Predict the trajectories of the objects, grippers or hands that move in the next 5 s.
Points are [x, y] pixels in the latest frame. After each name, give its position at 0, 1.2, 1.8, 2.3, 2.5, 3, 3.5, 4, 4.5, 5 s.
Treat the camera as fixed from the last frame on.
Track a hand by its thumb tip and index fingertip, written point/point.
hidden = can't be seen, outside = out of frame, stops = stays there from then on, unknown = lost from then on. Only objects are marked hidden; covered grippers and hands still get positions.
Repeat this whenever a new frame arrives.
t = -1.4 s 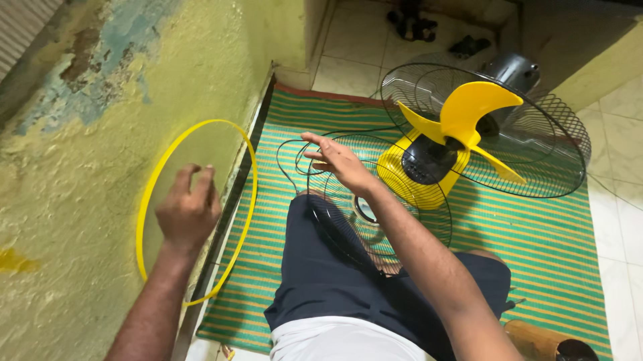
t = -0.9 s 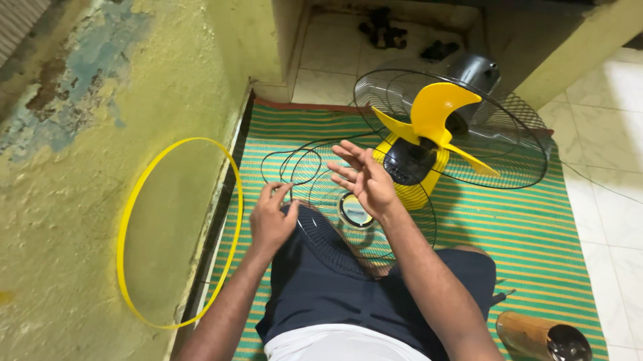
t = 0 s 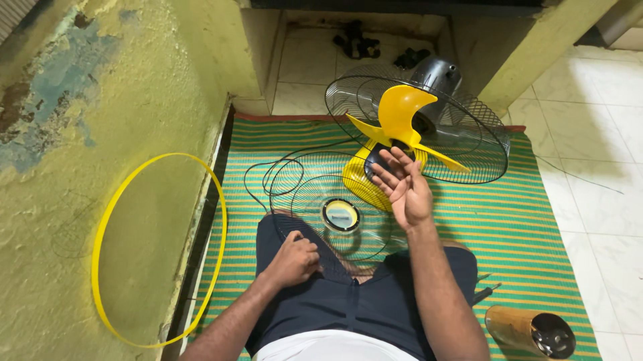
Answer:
black wire fan front grille with yellow hub: [341, 215] [329, 203] [322, 176] [338, 219] [349, 222] [350, 228] [323, 221] [347, 222] [332, 206] [260, 208]
left hand: [322, 269]/[314, 265] [339, 187]/[323, 180] [234, 174]/[209, 155] [212, 193]/[224, 170] [219, 203]/[235, 194] [225, 223]/[236, 224] [218, 229]/[221, 228] [288, 230]/[264, 202] [330, 241]/[315, 200] [227, 248]/[215, 202]
right hand: [419, 160]/[395, 149] [373, 216]/[384, 211] [512, 209]/[495, 207] [541, 208]/[509, 215] [536, 197]/[508, 199] [497, 206]/[477, 194] [415, 222]/[423, 207] [428, 232]/[441, 219] [436, 230]/[434, 208] outside/[254, 310]

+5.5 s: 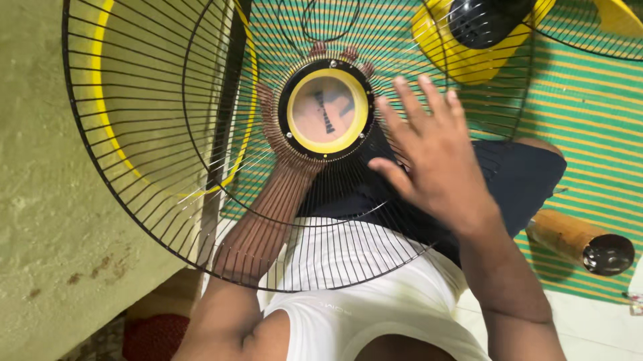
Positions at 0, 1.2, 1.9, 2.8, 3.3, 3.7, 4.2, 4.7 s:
black wire fan front grille with yellow hub: [327, 110] [396, 98] [447, 136] [517, 168] [521, 174] [538, 171] [540, 168] [544, 168]
black-handled screwdriver: hidden [541, 181] [611, 250] [604, 182] outside [618, 165] [615, 158] [614, 159]
left hand: [363, 106]/[344, 56] [484, 157]/[493, 107] [476, 117]/[470, 79] [449, 32]/[490, 39] [434, 112]/[458, 60] [434, 114]/[489, 89] [451, 125]/[476, 127] [456, 128]/[476, 133]
right hand: [372, 168]/[378, 106] [527, 183]/[537, 177] [591, 255]/[613, 250] [581, 197]/[580, 188] [581, 161]/[617, 155] [552, 166]/[600, 167] [538, 161]/[589, 159] [520, 157]/[582, 154]

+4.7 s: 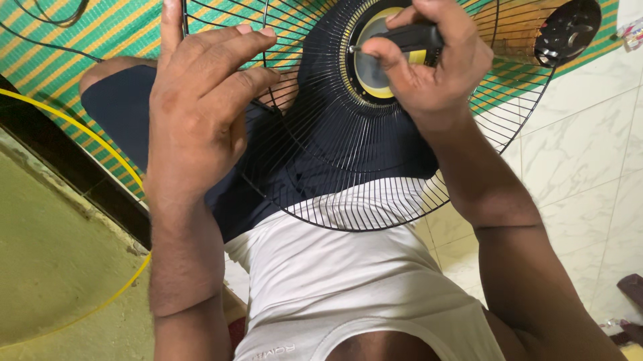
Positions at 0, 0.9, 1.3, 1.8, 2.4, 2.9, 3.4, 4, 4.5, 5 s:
black wire fan front grille with yellow hub: [386, 54] [369, 64] [368, 63] [372, 64] [370, 65] [373, 66] [373, 64] [376, 63] [374, 63] [389, 62]
black-handled screwdriver: [407, 39] hidden hidden hidden hidden hidden hidden hidden hidden [313, 5]
left hand: [251, 85]/[274, 75] [357, 88]/[391, 59] [377, 68]/[393, 39] [388, 71]/[383, 58] [377, 52]/[383, 38] [366, 52]/[370, 33] [393, 61]/[373, 38] [397, 61]/[370, 32] [379, 47]/[406, 3] outside
right hand: [362, 47]/outside [367, 46]/outside [377, 35]/outside [370, 54]/outside [363, 57]/outside [370, 52]/[375, 47] [360, 49]/[374, 33] [381, 39]/[379, 27] [378, 39]/[379, 39] [383, 39]/[369, 21]

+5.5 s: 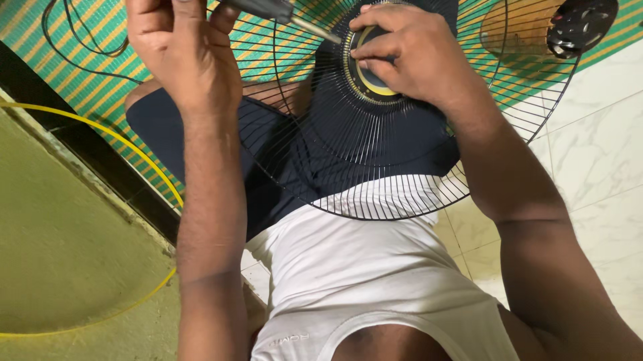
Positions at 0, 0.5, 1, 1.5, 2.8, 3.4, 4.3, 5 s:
black-handled screwdriver: [276, 12] [314, 29] [317, 26] [320, 27] [339, 35] [339, 37] [342, 39] [344, 40]
left hand: outside [315, 35]/[292, 8] [318, 30]/[294, 10] [324, 36]/[298, 12] [352, 44]/[354, 5] [352, 44]/[354, 6] [354, 49]/[357, 13] [357, 48]/[358, 16]
right hand: [365, 63]/[362, 56] [383, 26]/[365, 14] [386, 20]/[364, 13] [386, 18]/[365, 12] [390, 22]/[368, 16] stops

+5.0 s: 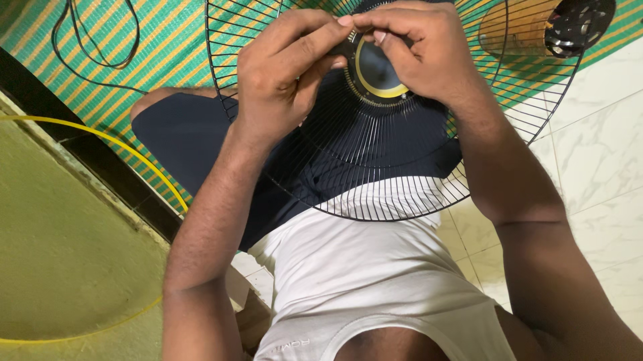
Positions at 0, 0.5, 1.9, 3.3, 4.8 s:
black wire fan front grille with yellow hub: [386, 61] [387, 60] [385, 63] [387, 92] [391, 98]
left hand: [350, 56]/[348, 25] [352, 58]/[356, 23] [355, 61]/[364, 32] [380, 96]/[407, 69] [384, 90]/[394, 68]
right hand: [382, 29]/[359, 23] [387, 29]/[358, 24] [382, 32]/[361, 26] [381, 80]/[380, 61] [375, 105]/[375, 75]

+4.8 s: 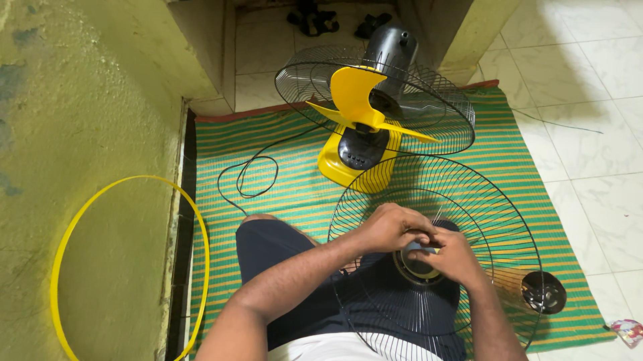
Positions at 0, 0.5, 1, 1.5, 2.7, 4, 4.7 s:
left hand: [425, 241]/[434, 231] [429, 245]/[429, 226] [426, 242]/[433, 222] [424, 243]/[432, 234] [418, 239]/[431, 236] [427, 250]/[429, 237] [428, 255]/[435, 243]
right hand: [411, 257]/[414, 239] [412, 248]/[417, 235] [417, 239]/[419, 232] [413, 244]/[411, 230] [420, 248]/[417, 232] [416, 247]/[417, 230] [420, 252]/[420, 237]

